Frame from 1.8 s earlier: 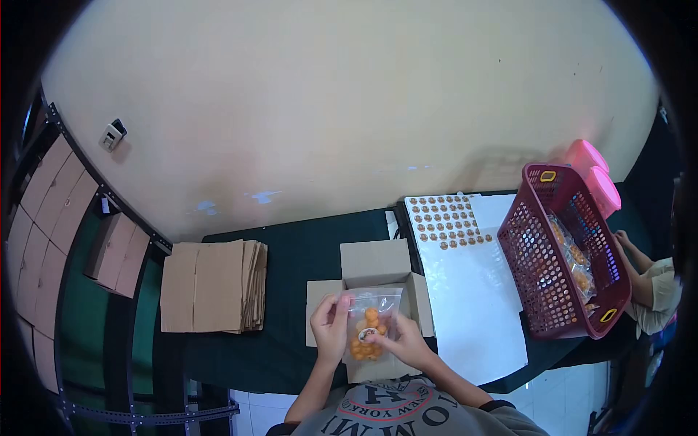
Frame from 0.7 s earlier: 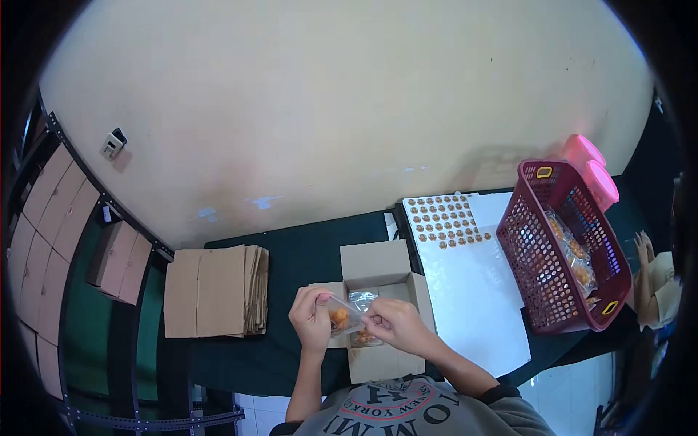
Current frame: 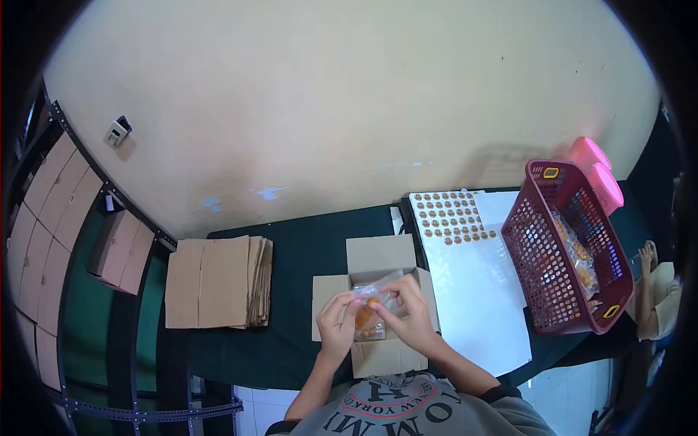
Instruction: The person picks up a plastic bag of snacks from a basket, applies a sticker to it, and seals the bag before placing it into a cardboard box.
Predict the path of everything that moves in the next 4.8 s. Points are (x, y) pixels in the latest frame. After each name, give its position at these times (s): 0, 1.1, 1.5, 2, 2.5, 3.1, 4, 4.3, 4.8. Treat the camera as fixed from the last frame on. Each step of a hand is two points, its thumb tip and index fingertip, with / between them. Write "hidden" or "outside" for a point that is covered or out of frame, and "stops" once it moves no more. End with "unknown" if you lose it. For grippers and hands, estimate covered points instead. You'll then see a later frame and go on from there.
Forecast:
clear zip bag of orange snacks: (373, 306) (359, 306) (358, 292) (378, 302) (391, 311) (385, 314) (377, 313) stops
left hand: (359, 302)/(358, 298) (343, 292)/(336, 278) (373, 312)/(355, 285) (367, 307)/(365, 288) (374, 327)/(374, 315) (377, 326)/(373, 311) (377, 336)/(379, 325) (384, 342)/(385, 333) (454, 332)/(457, 326)
right hand: (377, 306)/(384, 291) (385, 309)/(390, 308) (378, 309)/(380, 291) (390, 308)/(387, 298) (393, 313)/(397, 311) (386, 316)/(400, 307) (488, 308)/(485, 299) (468, 321)/(466, 316) (505, 313)/(502, 308)

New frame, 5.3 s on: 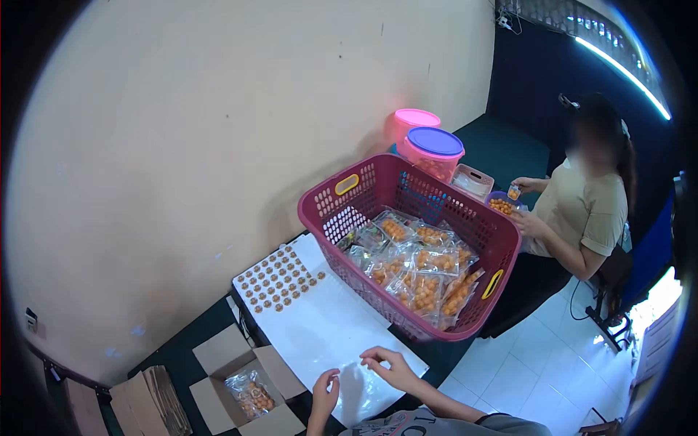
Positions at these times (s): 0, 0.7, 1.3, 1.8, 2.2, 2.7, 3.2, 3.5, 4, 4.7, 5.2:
clear zip bag of orange snacks: (434, 235) (434, 235) (427, 242) (299, 334) (236, 402) (227, 415) (218, 410) (208, 405) (210, 409) (204, 401) (210, 386)
round logo sticker: (278, 307) (278, 307) (278, 307) (278, 307) (278, 307) (278, 307) (278, 307) (278, 307) (278, 307) (278, 307) (261, 303)
left hand: (337, 379)/(338, 372) (355, 384)/(354, 378) (344, 392)/(342, 386) (295, 399)/(296, 388) (240, 418)/(242, 414) outside outside (217, 432)/(226, 432) (208, 418)/(215, 414) (202, 407)/(208, 404) (206, 391)/(209, 389)
right hand: (368, 362)/(363, 357) (438, 249)/(440, 242) (443, 251)/(440, 237) (320, 353)/(315, 334) (250, 424)/(247, 410) (227, 432)/(227, 426) outside (216, 432)/outside (226, 430)/(235, 434) (279, 308)/(282, 306) (268, 299)/(265, 304)

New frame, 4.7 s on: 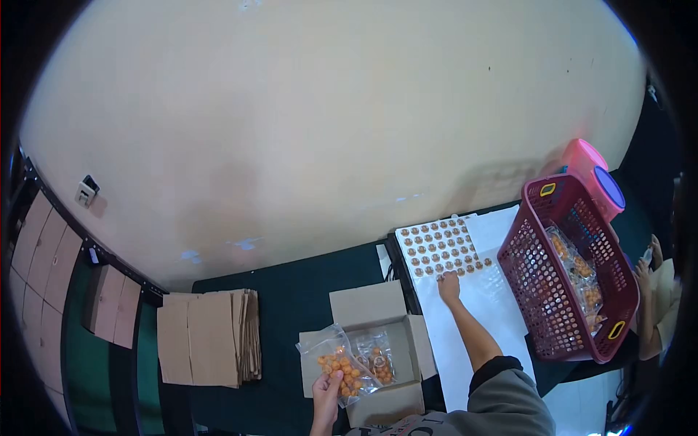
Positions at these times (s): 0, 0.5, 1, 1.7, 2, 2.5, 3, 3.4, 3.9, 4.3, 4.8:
clear zip bag of orange snacks: (339, 365) (356, 347) (372, 357) (370, 385) (370, 386) (369, 385) (369, 382) (371, 382) (375, 382) (371, 381) (377, 378)
round logo sticker: (441, 278) (440, 269) (377, 368) (376, 393) (376, 395) (374, 394) (373, 392) (376, 392) (380, 391) (375, 390) (381, 387)
left hand: (337, 373)/(342, 370) (351, 354)/(353, 351) (373, 371)/(373, 358) (361, 386)/(375, 383) (361, 388)/(375, 385) (375, 398)/(374, 381) (373, 396)/(373, 381) (372, 392)/(374, 383) (376, 398)/(379, 384) (373, 392)/(374, 382) (376, 388)/(380, 378)
right hand: (440, 279)/(443, 278) (449, 268)/(443, 271) (387, 366)/(388, 362) (383, 393)/(388, 386) (385, 393)/(387, 388) (382, 394)/(386, 388) (380, 392)/(389, 382) (379, 400)/(395, 373) (389, 391)/(391, 373) (384, 395)/(387, 377) (384, 392)/(392, 373)

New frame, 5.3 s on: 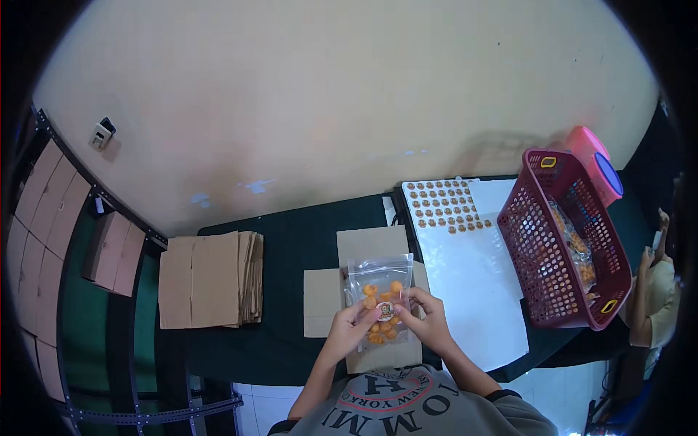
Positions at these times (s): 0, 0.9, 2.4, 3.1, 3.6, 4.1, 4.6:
clear zip bag of orange snacks: (381, 302) (379, 306) (376, 304) (377, 308) (364, 310) (362, 309) (373, 303)
round logo sticker: (385, 311) (383, 315) (379, 314) (371, 322) (352, 321) (357, 320) hidden
left hand: (376, 311)/(384, 304) (377, 314)/(381, 307) (373, 312)/(378, 308) (363, 294)/(363, 292) (340, 288)/(342, 286) (339, 286)/(337, 280) (370, 305)/(371, 301)
right hand: (395, 311)/(398, 298) (384, 317)/(395, 308) (385, 316)/(390, 298) (394, 306)/(398, 285) (378, 302)/(386, 297) (389, 300)/(394, 301) (388, 297)/(393, 284)

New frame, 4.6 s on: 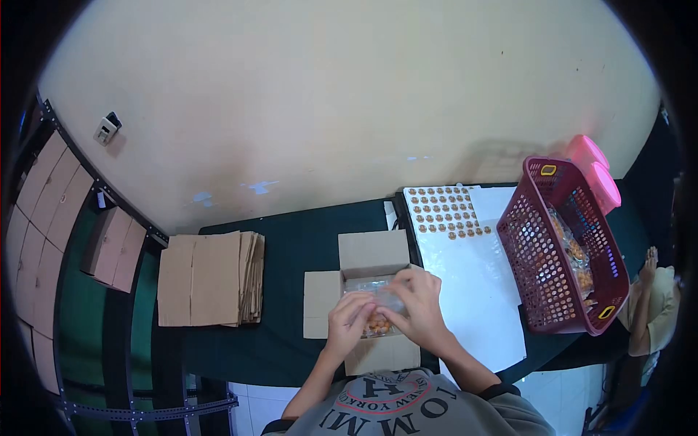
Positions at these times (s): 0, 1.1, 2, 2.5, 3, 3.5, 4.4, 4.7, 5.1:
clear zip bag of orange snacks: (375, 303) (383, 290) (373, 307) (372, 304) (378, 295) (389, 303) (385, 304) (395, 305) (395, 305)
round logo sticker: hidden hidden (373, 313) (373, 313) (378, 299) (392, 301) (395, 306) stops
left hand: (372, 305)/(372, 301) (374, 306)/(358, 280) (359, 312)/(370, 310) (369, 314)/(369, 304) (377, 321)/(379, 313) (372, 323)/(358, 307) (379, 325)/(373, 311) (373, 324)/(370, 313) (375, 317)/(375, 307)
right hand: (390, 297)/(395, 285) (395, 295)/(400, 297) (397, 299)/(391, 304) (394, 300)/(387, 301) (388, 309)/(385, 309) (397, 309)/(405, 307) (382, 323)/(385, 303) (424, 306)/(423, 291) (585, 268)/(590, 266)

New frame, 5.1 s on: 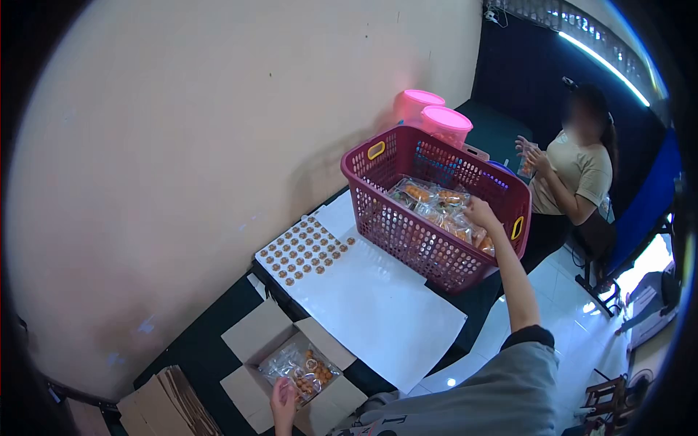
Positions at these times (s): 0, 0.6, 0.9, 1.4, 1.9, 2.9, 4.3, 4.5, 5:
clear zip bag of orange snacks: (476, 226) (475, 206) (372, 242) (277, 376) (275, 378) (261, 371) (264, 378) stops
round logo sticker: (321, 269) (321, 269) (321, 269) (321, 269) (321, 269) (320, 268) (260, 391) (267, 392) (269, 389)
left hand: (291, 388)/(285, 380) (306, 386)/(302, 378) (304, 381)/(289, 367) (285, 385)/(282, 376) (281, 387)/(284, 380) (263, 376)/(259, 369) (268, 391)/(261, 380) stops
right hand: (464, 209)/(468, 204) (480, 189)/(481, 183) (429, 250)/(423, 246) (300, 358)/(292, 343) (298, 388)/(298, 391) (321, 269)/(325, 267) (269, 386)/(267, 373) (271, 388)/(270, 375) (274, 387)/(276, 375)

